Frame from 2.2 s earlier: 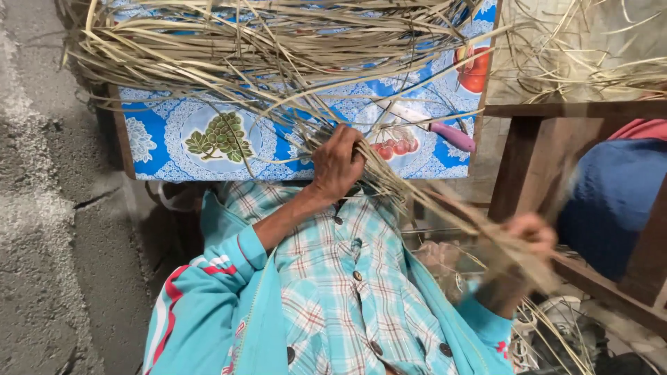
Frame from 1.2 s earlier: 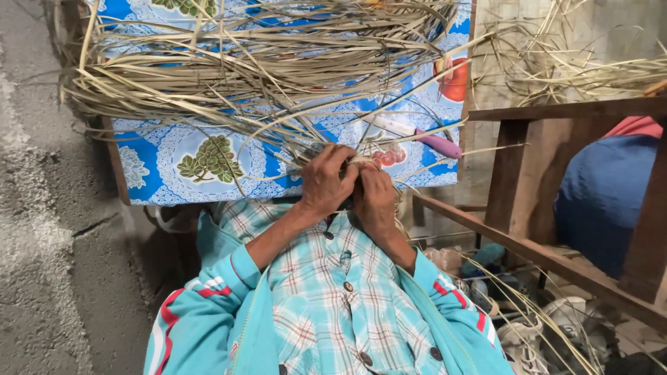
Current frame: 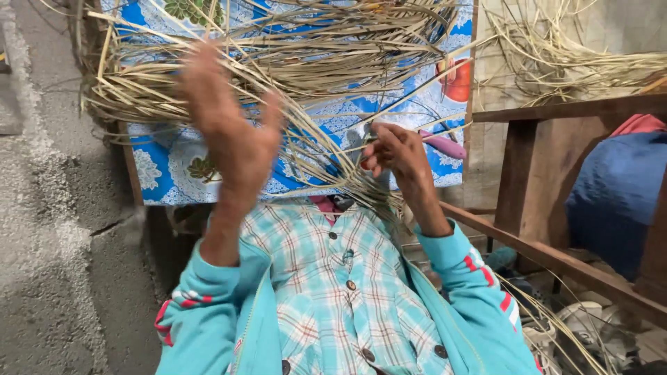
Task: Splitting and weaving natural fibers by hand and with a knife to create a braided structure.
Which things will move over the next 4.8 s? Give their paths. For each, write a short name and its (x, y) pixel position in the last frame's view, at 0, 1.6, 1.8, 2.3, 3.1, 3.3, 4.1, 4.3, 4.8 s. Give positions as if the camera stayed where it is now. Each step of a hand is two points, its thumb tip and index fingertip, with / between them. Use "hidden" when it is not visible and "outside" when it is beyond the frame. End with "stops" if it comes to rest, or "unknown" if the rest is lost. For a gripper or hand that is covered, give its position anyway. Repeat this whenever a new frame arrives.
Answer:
partly braided bunch of dried fiber strips: (356, 185) (373, 199) (374, 192) (373, 191) (373, 189) (381, 189) (359, 189) (356, 190) (348, 182)
left hand: (272, 83)/(219, 52) (375, 186)/(381, 194) (355, 199)/(358, 215) (308, 205)/(319, 218) (291, 193)/(310, 200) (333, 177)/(341, 176) (358, 186)/(344, 191) (349, 181)/(346, 186) (343, 181)/(346, 181)
right hand: (375, 129)/(368, 131) (584, 115)/(569, 127) (542, 86)/(542, 95) (519, 90)/(516, 91) (519, 86)/(515, 89) (515, 77)/(542, 74) (367, 177)/(370, 176) (364, 172)/(366, 172) (349, 185)/(350, 179)

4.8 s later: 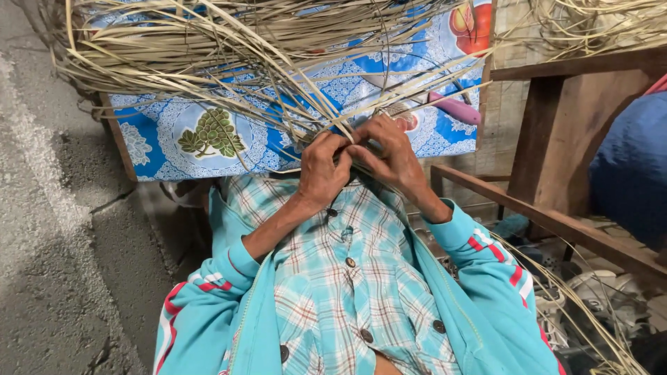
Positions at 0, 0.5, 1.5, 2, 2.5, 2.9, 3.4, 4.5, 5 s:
partly braided bunch of dried fiber strips: (350, 148) (351, 150) (357, 151) (363, 156) (365, 157) (359, 154) (365, 158) (364, 154) (366, 159)
left hand: (345, 147)/(348, 147) (346, 142)/(347, 145) (351, 145)/(354, 147) (357, 151)/(359, 152) (358, 152)/(358, 154) (354, 149)/(357, 149) stops
right hand: (351, 151)/(352, 145) (356, 167)/(359, 166) (361, 162)/(362, 160) (369, 145)/(368, 151) (371, 142)/(369, 149) (356, 153)/(359, 144) (371, 166)/(369, 163) (358, 150)/(363, 146) (371, 167)/(375, 161)

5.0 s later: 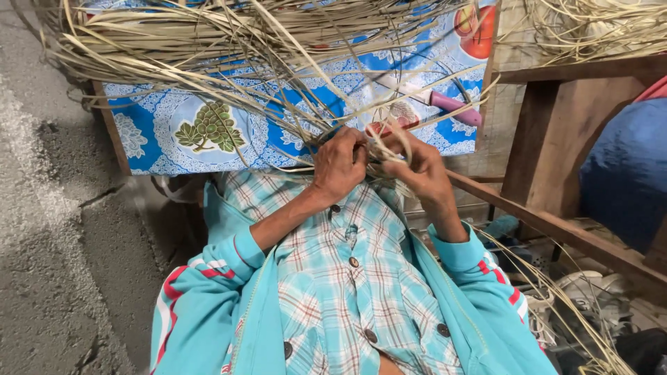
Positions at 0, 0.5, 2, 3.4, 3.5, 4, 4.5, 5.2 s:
partly braided bunch of dried fiber strips: (371, 156) (375, 153) (376, 156) (389, 129) (383, 129) (359, 148) (365, 146) (351, 121)
left hand: (362, 143)/(364, 142) (371, 149)/(372, 148) (364, 141)/(364, 139) (378, 142)/(351, 130) (391, 155)/(370, 140) (377, 117)/(387, 114) outside (337, 110)/(321, 110)
right hand: (378, 165)/(381, 158) (376, 147)/(376, 149) (461, 158)/(462, 157) (385, 133)/(387, 131) (389, 138)/(392, 134) (378, 171)/(369, 151) (392, 158)/(380, 135) (373, 132)/(369, 121)

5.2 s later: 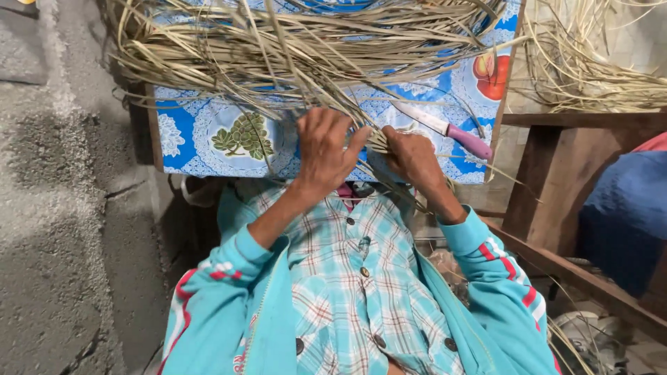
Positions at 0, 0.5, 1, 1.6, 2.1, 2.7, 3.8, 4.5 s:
partly braided bunch of dried fiber strips: (373, 141) (370, 138) (367, 140) (366, 140) (365, 137) (378, 155) (386, 160) (391, 167)
left hand: (366, 129)/(349, 128) (374, 120)/(356, 139) (355, 138)/(357, 138) (361, 145)/(361, 148) (367, 143)/(360, 142) (360, 141)/(357, 145) (384, 90)/(393, 88) (404, 100)/(415, 107)
right hand: (390, 153)/(388, 143) (378, 154)/(368, 144) (368, 157)/(371, 144) (367, 148)/(368, 150) (366, 145)/(367, 146) (392, 161)/(392, 160) (422, 120)/(425, 125) (457, 138)/(431, 127)

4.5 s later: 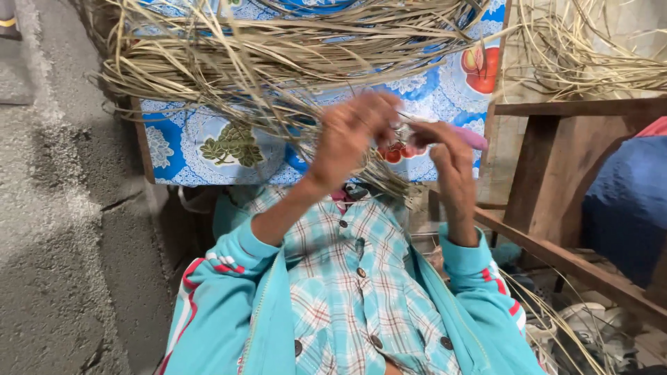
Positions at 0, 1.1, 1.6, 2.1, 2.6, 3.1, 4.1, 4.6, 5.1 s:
partly braided bunch of dried fiber strips: (375, 172) (382, 179) (386, 174) (386, 175) (390, 177) (375, 168) (374, 175) (350, 158) (347, 159)
left hand: (381, 106)/(393, 112) (333, 175)/(341, 180) (299, 174)/(308, 186) (288, 174)/(297, 182) (382, 205)/(383, 208) (381, 176)/(378, 177) (364, 171)/(362, 176) (343, 154)/(344, 152) (339, 148)/(344, 148)
right hand: (441, 139)/(416, 128) (524, 77)/(520, 84) (525, 74)/(520, 82) (517, 68)/(514, 75) (464, 97)/(509, 56) (386, 178)/(381, 168) (384, 162)/(390, 160) (354, 152)/(352, 143) (348, 172)/(350, 168)

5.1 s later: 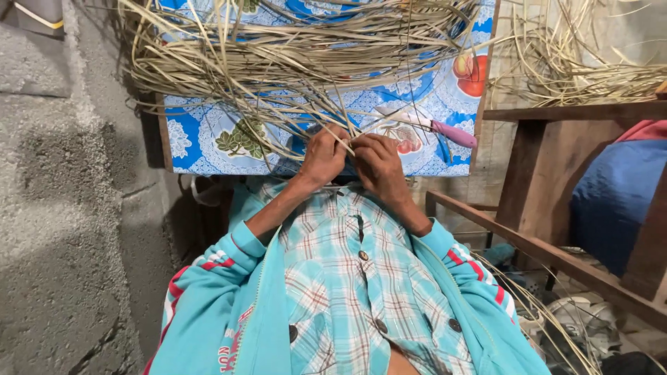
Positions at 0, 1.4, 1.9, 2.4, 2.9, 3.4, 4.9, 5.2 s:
right hand: (352, 160)/(353, 157) (363, 132)/(362, 127) (356, 140)/(360, 141) (355, 161)/(356, 152) (369, 154)/(371, 152) (363, 150)/(363, 152) (353, 154)/(354, 145) (361, 161)/(364, 157)

